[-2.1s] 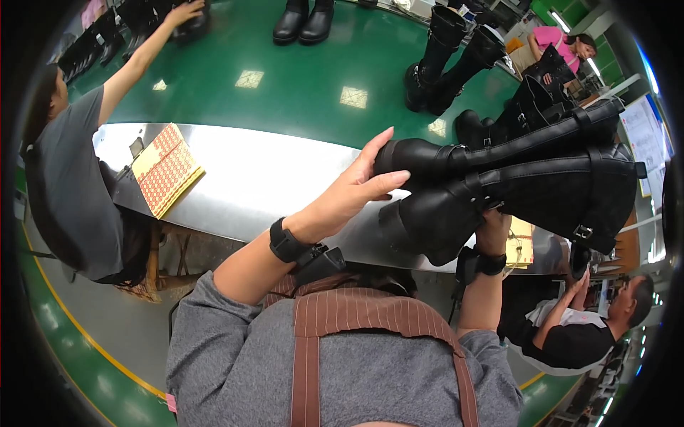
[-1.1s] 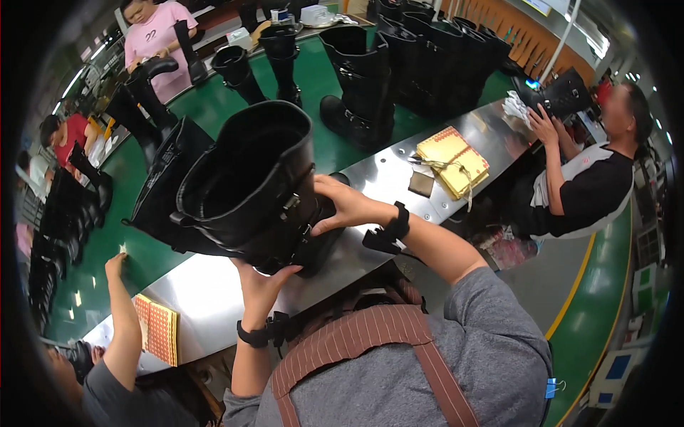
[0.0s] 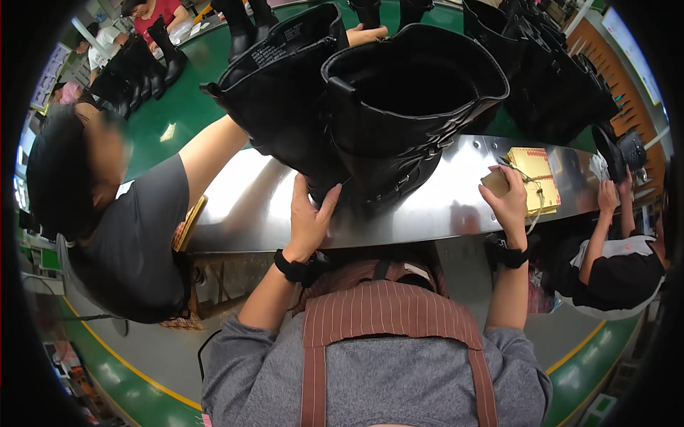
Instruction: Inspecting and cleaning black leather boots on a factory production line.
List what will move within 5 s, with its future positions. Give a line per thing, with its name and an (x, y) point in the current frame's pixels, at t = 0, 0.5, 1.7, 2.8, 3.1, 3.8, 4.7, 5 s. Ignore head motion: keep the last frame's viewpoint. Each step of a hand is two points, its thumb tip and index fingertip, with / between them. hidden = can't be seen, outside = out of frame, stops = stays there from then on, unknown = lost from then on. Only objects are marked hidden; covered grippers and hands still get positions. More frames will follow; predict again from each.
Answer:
black quilted leather boot: (401, 123) (401, 123) (421, 111) (441, 117) (439, 114) (434, 116) (478, 112) (458, 106)
small brown cleaning block: (495, 183) (439, 197) (446, 203) (479, 193) (467, 208) (465, 201) (470, 183) (460, 183)
left hand: (338, 190)/(319, 168) (354, 216)/(342, 194) (388, 155)/(366, 147) (399, 132)/(380, 134) (400, 124)/(379, 122) (398, 119)/(376, 120) (436, 204)/(369, 104) (421, 213)/(362, 104)
right hand: (485, 186)/(496, 170) (432, 196)/(434, 186) (424, 198)/(426, 197) (448, 186)/(447, 193) (437, 206)/(438, 210) (432, 204)/(439, 200) (440, 179)/(435, 169) (436, 176)/(429, 167)

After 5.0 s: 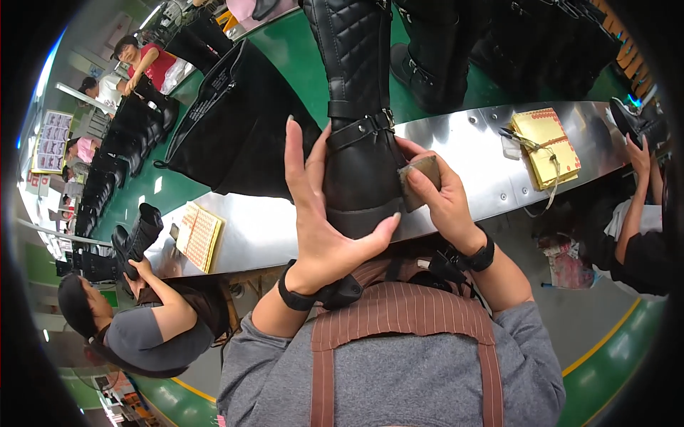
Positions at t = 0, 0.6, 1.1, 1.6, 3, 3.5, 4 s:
black quilted leather boot: (359, 107) (342, 107) (346, 101) (336, 102) (343, 96) (341, 98) (335, 99)
small brown cleaning block: (420, 180) (405, 192) (391, 191) (398, 187) (400, 173) (401, 185) (387, 179)
left hand: (389, 219)/(295, 127) (368, 204)/(276, 121) (366, 201)/(274, 116) (360, 199)/(267, 121) (359, 195)/(281, 119) stops
right hand: (411, 171)/(405, 163) (392, 197)/(398, 183) (387, 197)/(395, 182) (388, 191)/(395, 178) (386, 181)/(397, 168) (387, 186)/(398, 175) (388, 184)/(397, 178)

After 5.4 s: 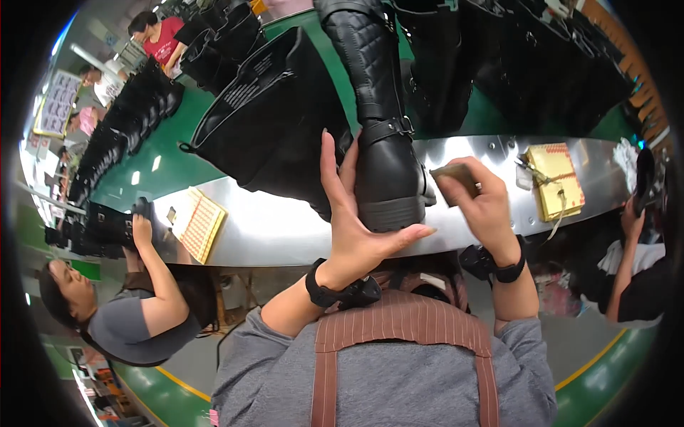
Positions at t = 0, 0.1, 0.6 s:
black quilted leather boot: (379, 112) (385, 111) (401, 118)
small brown cleaning block: (454, 181) (475, 163) (456, 178)
left hand: (429, 232)/(324, 135) (439, 226)/(329, 135) (456, 231)/(366, 140)
right hand: (441, 178)/(448, 170) (449, 164)/(463, 153) (442, 192)/(450, 169)

